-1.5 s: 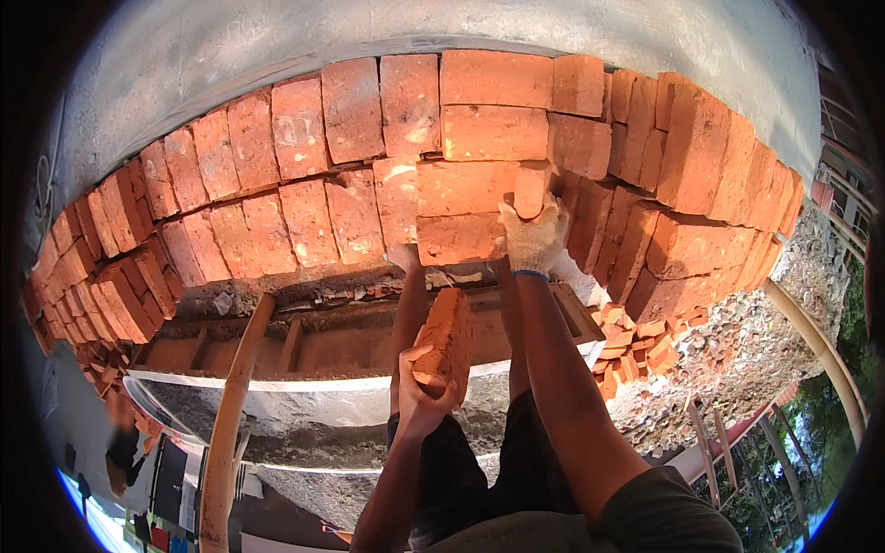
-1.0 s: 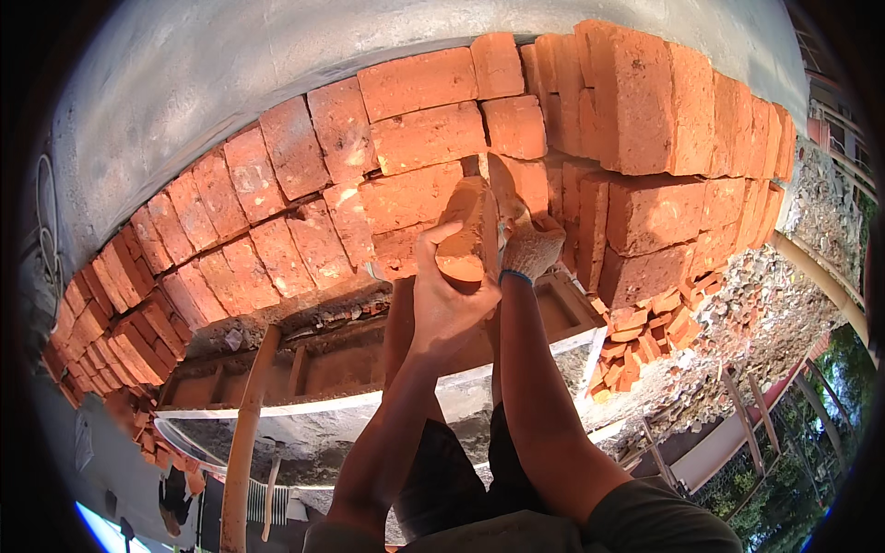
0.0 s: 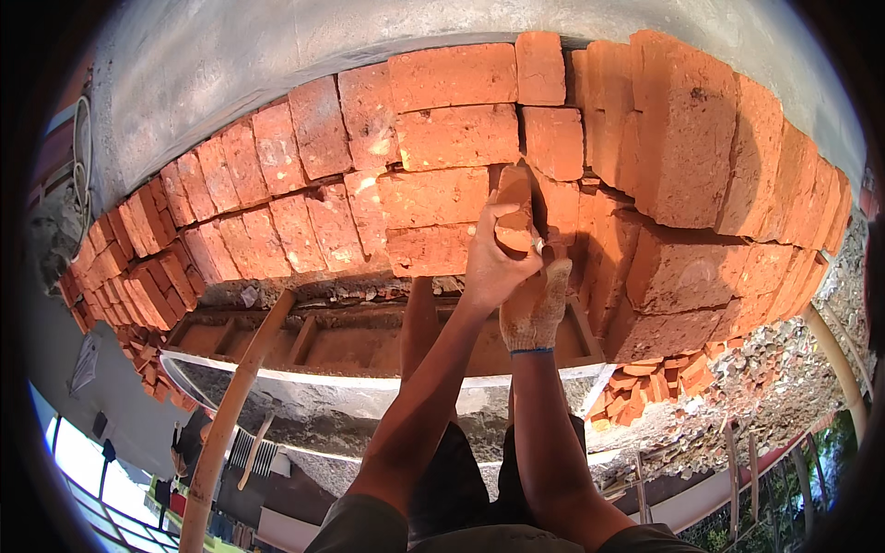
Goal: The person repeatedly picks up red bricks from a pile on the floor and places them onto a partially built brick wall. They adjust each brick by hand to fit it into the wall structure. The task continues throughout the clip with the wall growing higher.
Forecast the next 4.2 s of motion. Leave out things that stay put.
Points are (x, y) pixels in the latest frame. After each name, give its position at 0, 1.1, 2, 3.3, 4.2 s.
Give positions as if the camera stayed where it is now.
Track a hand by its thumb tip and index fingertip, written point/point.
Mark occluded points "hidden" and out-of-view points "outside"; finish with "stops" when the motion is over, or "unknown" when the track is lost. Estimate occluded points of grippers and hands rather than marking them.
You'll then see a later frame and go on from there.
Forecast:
red brick: (514, 207) (516, 193) (502, 199) (510, 198) (517, 244)
red brick: (557, 207) (563, 210) (577, 216) hidden (555, 208)
left hand: (537, 247)/(516, 205) (566, 200)/(532, 186) (523, 206)/(533, 197) (550, 168)/(530, 162) (515, 292)/(502, 267)
right hand: (566, 265)/(543, 231) (576, 248)/(555, 240) (570, 242)/(562, 237) (567, 198)/(557, 187) (505, 300)/(552, 254)

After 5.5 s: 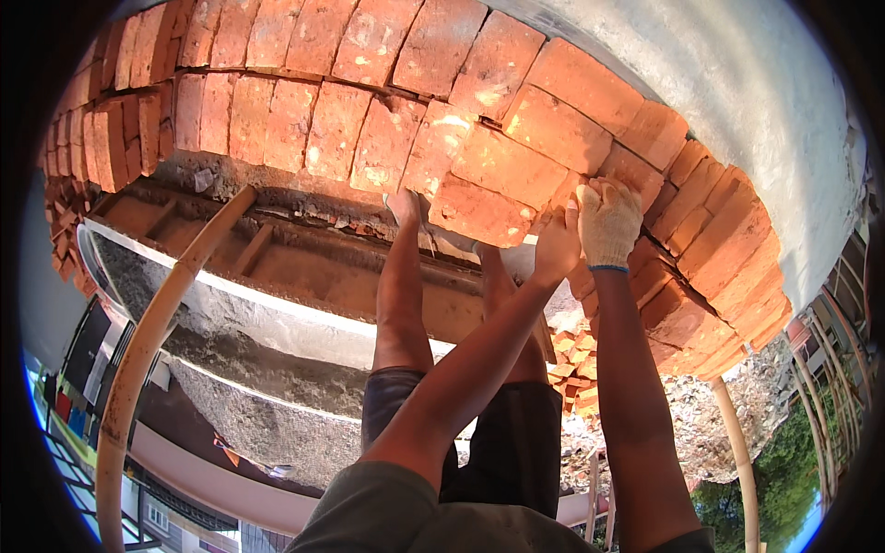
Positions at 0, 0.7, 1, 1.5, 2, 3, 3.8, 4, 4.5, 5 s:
red brick: (564, 200) (571, 196) (573, 191) (573, 191) (574, 207) (584, 209) (624, 227) (636, 230) (627, 209) (631, 208)
red brick: hidden hidden hidden hidden hidden hidden (606, 228) (602, 234) (586, 225) (604, 231)
left hand: (571, 208)/(568, 216) (598, 208)/(596, 180) (599, 208)/(596, 178) (595, 200)/(598, 177) (498, 191)/(488, 160) (501, 188)/(502, 157) (593, 202)/(592, 195) (606, 186)/(597, 184) (588, 208)/(583, 205) (592, 208)/(585, 204)
right hand: (584, 190)/(596, 186) (590, 181)/(608, 161) (592, 181)/(608, 161) (594, 173)/(612, 155) (593, 187)/(602, 179) (627, 199)/(632, 190) (607, 244)/(619, 231) (573, 277)/(551, 274) (543, 250)/(547, 242) (571, 245)/(549, 254)

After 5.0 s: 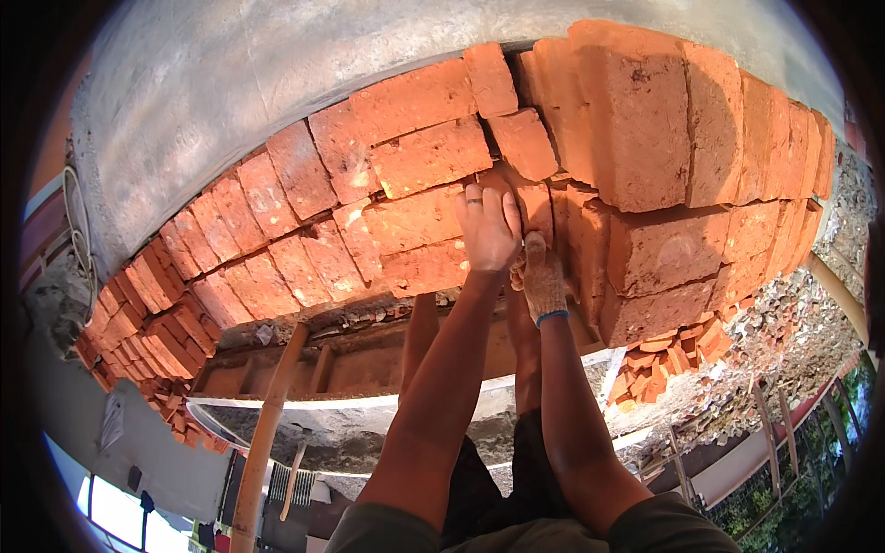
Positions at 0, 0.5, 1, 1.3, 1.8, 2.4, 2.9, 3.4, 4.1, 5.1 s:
red brick: (495, 187) (492, 178) (502, 184) (509, 183) (512, 177) (459, 227) stops
red brick with pale spots: (423, 268) (423, 268) (423, 268) (423, 268) (423, 268) (423, 268) (423, 268) (423, 268) (447, 266) (478, 259)
left hand: (506, 198)/(499, 198) (508, 206)/(502, 202) (509, 189)/(502, 185) (498, 176)/(488, 172) (499, 176)/(489, 173) (442, 210)/(443, 216) (443, 266)/(438, 257) (540, 207)/(500, 179) (444, 260)/(438, 252) (434, 274)/(434, 266)
right hand: (530, 238)/(517, 259) (515, 261)/(520, 257) (524, 244)/(514, 240) (571, 237)/(536, 214) (560, 232)/(529, 219) (475, 94)/(530, 77) (520, 89)/(544, 83) (509, 85)/(541, 95) (398, 243)/(387, 226) (498, 285)/(519, 278)

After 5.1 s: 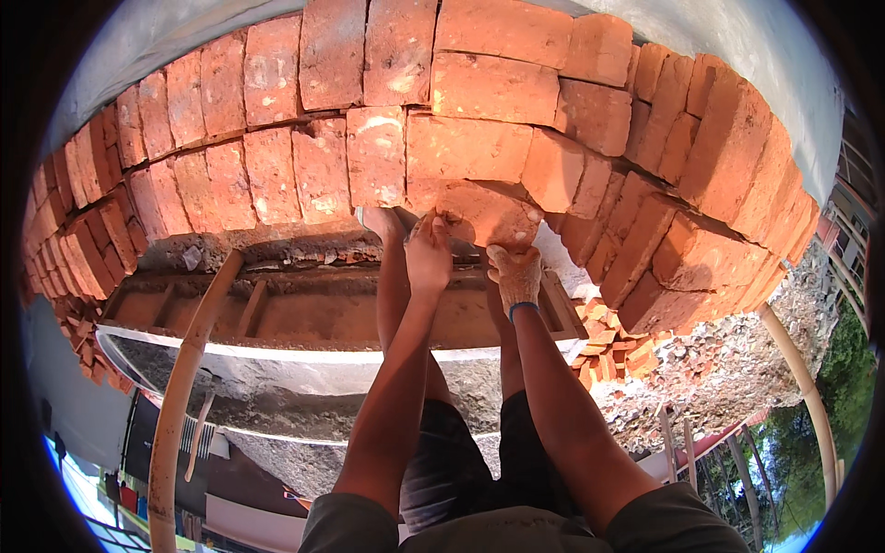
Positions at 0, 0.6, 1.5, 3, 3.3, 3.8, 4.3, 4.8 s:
red brick with pale spots: (485, 216) (458, 204) (467, 207) stops
left hand: (437, 218)/(432, 211) (408, 242)/(400, 214) (409, 118)/(404, 112) (421, 110)/(405, 91) (419, 178)/(411, 156) (413, 72)/(399, 60) (421, 229)/(416, 211) (395, 223)/(383, 224)
right hand: (493, 249)/(512, 248) (485, 225)/(501, 224) (527, 82)/(556, 90) (521, 23)/(532, 32) (607, 35)/(604, 34) (597, 24)/(591, 42) (514, 219)/(514, 197) (470, 248)/(484, 232)

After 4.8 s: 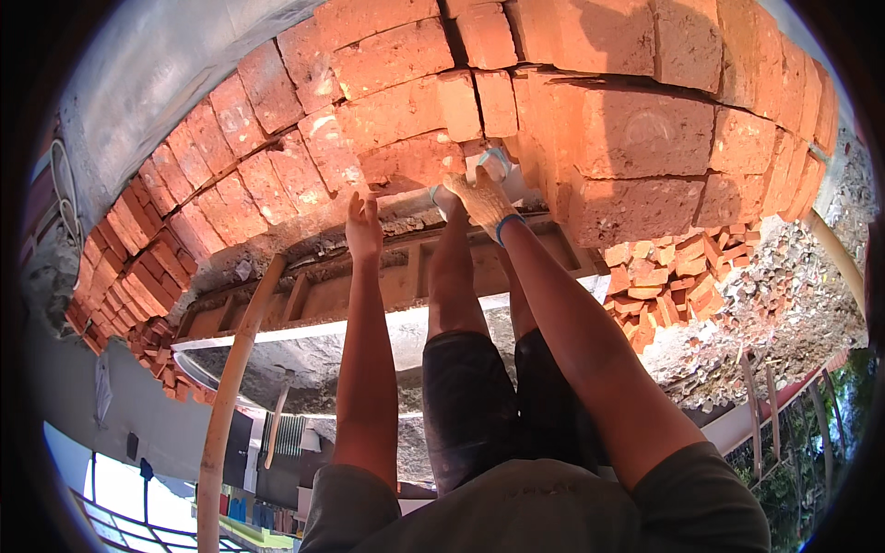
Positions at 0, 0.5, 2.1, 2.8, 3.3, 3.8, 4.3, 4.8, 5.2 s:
red brick: hidden hidden (676, 242) (687, 244) (693, 243) (681, 208) (678, 200) (688, 233) (680, 273)
red brick: hidden hidden hidden hidden (713, 255) (713, 255) (711, 249) (705, 278) (692, 288)
left hand: (370, 196)/(367, 200) (355, 194)/(358, 194) (678, 359)/(678, 356) (673, 361)/(674, 357) (675, 261)/(698, 243) (673, 219)/(688, 192) (674, 213)/(676, 194) (686, 250)/(682, 232) (669, 303)/(680, 268)
right hand: (444, 201)/(460, 184) (453, 198)/(468, 178) (674, 253)/(660, 250) (687, 251)/(678, 248) (696, 251)/(683, 259) (691, 237)/(679, 238) (709, 250)/(711, 251) (706, 299)/(696, 287) (681, 307)/(683, 298)

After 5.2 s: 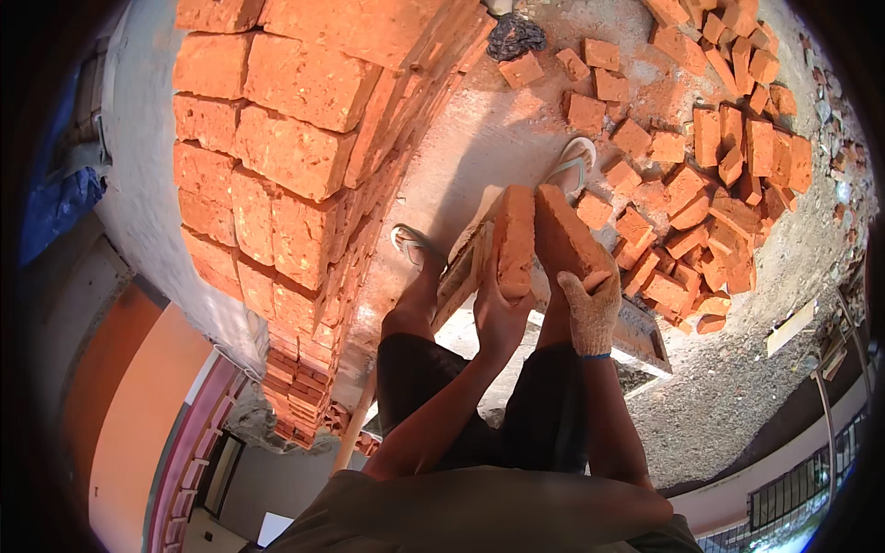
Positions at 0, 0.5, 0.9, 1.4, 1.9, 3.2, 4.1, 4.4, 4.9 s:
red brick: (514, 242) (396, 359) (356, 349) (352, 315) (346, 309) (345, 298) (332, 298) (332, 299) (335, 284)
red brick: (568, 238) (393, 356) (341, 351) (337, 315) (330, 309) (337, 302) (332, 298) stops
left hand: (528, 289)/(490, 247) (413, 382)/(396, 363) (368, 363)/(358, 351) (367, 332)/(358, 319) (363, 331)/(351, 318) (349, 322)/(357, 308) (330, 304)/(346, 305) (331, 303)/(344, 309) (330, 293)/(346, 283)
right hand: (561, 278)/(594, 249) (417, 380)/(416, 340) (362, 370)/(362, 343) (359, 336)/(354, 304) (357, 335)/(343, 304) (359, 329)/(354, 294) (353, 316)/(352, 304) (350, 314)/(347, 298) (340, 308)/(344, 284)

